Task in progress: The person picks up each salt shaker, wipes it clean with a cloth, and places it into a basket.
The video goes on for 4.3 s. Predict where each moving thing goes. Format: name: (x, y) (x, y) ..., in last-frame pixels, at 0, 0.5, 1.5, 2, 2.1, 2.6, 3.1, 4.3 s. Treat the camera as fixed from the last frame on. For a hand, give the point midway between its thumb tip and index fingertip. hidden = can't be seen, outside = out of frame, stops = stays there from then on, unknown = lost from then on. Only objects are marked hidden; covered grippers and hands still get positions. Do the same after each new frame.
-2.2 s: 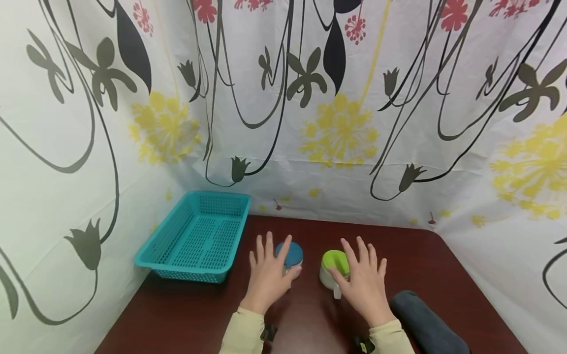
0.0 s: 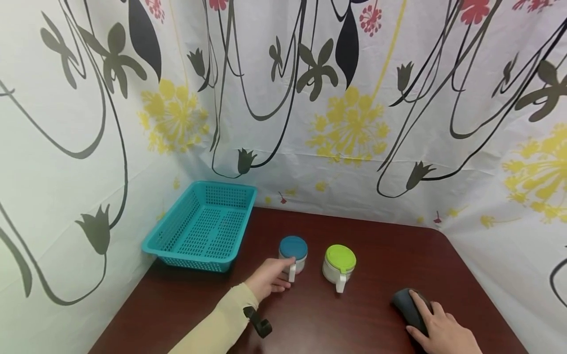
dark gray cloth: (415, 314) (414, 315) (413, 311) (406, 299) (405, 295) (369, 295) (330, 281) (351, 284)
right hand: (412, 310) (410, 305) (415, 308) (405, 295) (400, 289) (355, 272) (326, 265) (333, 265)

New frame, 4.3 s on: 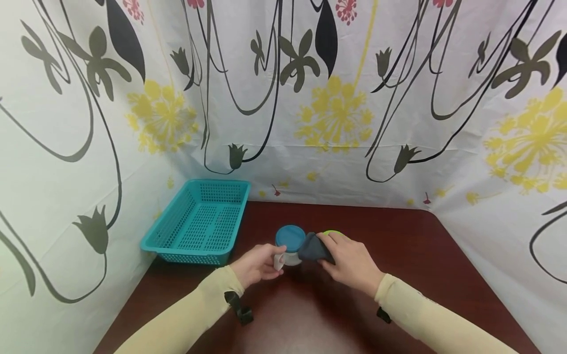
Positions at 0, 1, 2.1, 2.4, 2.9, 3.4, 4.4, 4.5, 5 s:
salt shaker with blue lid: (291, 245) (292, 246) (297, 251) stops
dark gray cloth: (315, 249) (316, 257) (329, 238) (328, 231) (323, 244) (323, 238) (320, 233) (320, 236) (319, 241)
right hand: (324, 250) (321, 258) (337, 237) (338, 233) (329, 246) (330, 239) (328, 235) (326, 238) (324, 243)

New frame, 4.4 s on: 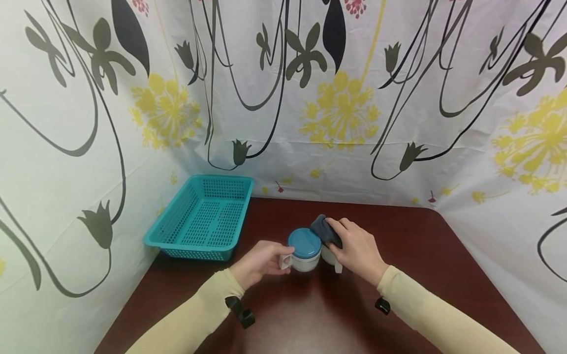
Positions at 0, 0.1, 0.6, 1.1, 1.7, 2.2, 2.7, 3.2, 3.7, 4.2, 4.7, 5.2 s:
salt shaker with blue lid: (305, 249) (304, 249) (303, 249) (303, 251) (303, 251) (305, 253) (303, 252) (301, 255) (302, 258) (303, 259) (304, 259) (306, 263)
dark gray cloth: (325, 231) (325, 234) (323, 239) (322, 229) (320, 229) (321, 239) (320, 239) (317, 230) (315, 232) (316, 238) (314, 235) (313, 230)
right hand: (333, 233) (331, 236) (329, 241) (329, 231) (328, 229) (324, 242) (324, 241) (324, 232) (320, 235) (319, 243) (320, 240) (319, 233)

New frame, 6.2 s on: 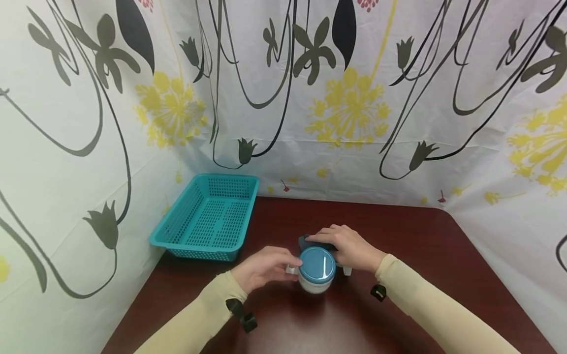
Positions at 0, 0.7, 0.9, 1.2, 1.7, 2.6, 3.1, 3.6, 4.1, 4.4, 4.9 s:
salt shaker with blue lid: (316, 269) (317, 271) (318, 272) (316, 272) (310, 264) (299, 243) (293, 237) (294, 238) (297, 243) stops
dark gray cloth: (315, 243) (316, 240) (316, 242) (314, 243) (317, 240) (328, 235) (326, 240) (325, 232) (317, 229) (315, 230) (308, 240)
left hand: (306, 263) (306, 264) (307, 266) (305, 265) (300, 258) (290, 241) (286, 235) (290, 239) (294, 243) (295, 245) (296, 249)
right hand: (320, 248) (321, 242) (321, 244) (321, 246) (320, 244) (330, 236) (330, 242) (334, 230) (326, 231) (323, 232) (317, 242)

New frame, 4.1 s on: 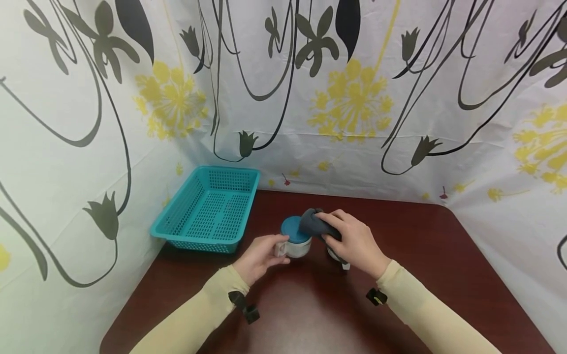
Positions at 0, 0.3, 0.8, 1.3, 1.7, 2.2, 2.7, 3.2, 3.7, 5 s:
salt shaker with blue lid: (296, 237) (294, 238) (294, 241) (296, 243) (301, 243) (302, 245) (303, 249) (306, 248) (309, 249) (309, 254)
dark gray cloth: (316, 224) (315, 225) (307, 235) (309, 233) (317, 223) (314, 224) (307, 234) (313, 227) (318, 224) (303, 227)
left hand: (294, 237) (294, 240) (295, 243) (298, 249) (301, 252) (299, 252) (302, 252) (304, 252) (305, 253) (310, 257)
right hand: (325, 226) (323, 227) (316, 237) (320, 233) (327, 224) (323, 226) (316, 235) (324, 230) (328, 227) (312, 232)

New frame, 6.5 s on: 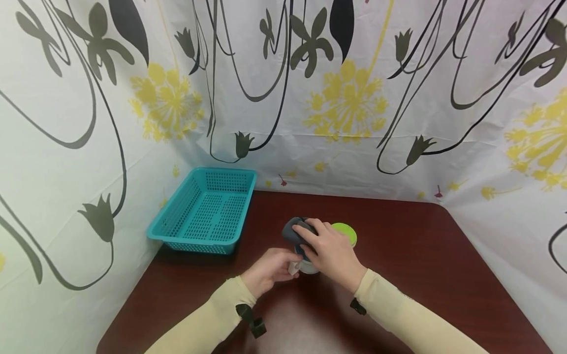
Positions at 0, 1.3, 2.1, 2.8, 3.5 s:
salt shaker with blue lid: (307, 260) (307, 261) (308, 256) (311, 245) (290, 214)
dark gray cloth: (297, 232) (297, 235) (303, 223) (314, 212) (352, 209)
left hand: (308, 258) (308, 259) (307, 259) (304, 250) (284, 221)
right hand: (303, 238) (303, 241) (311, 231) (323, 219) (360, 216)

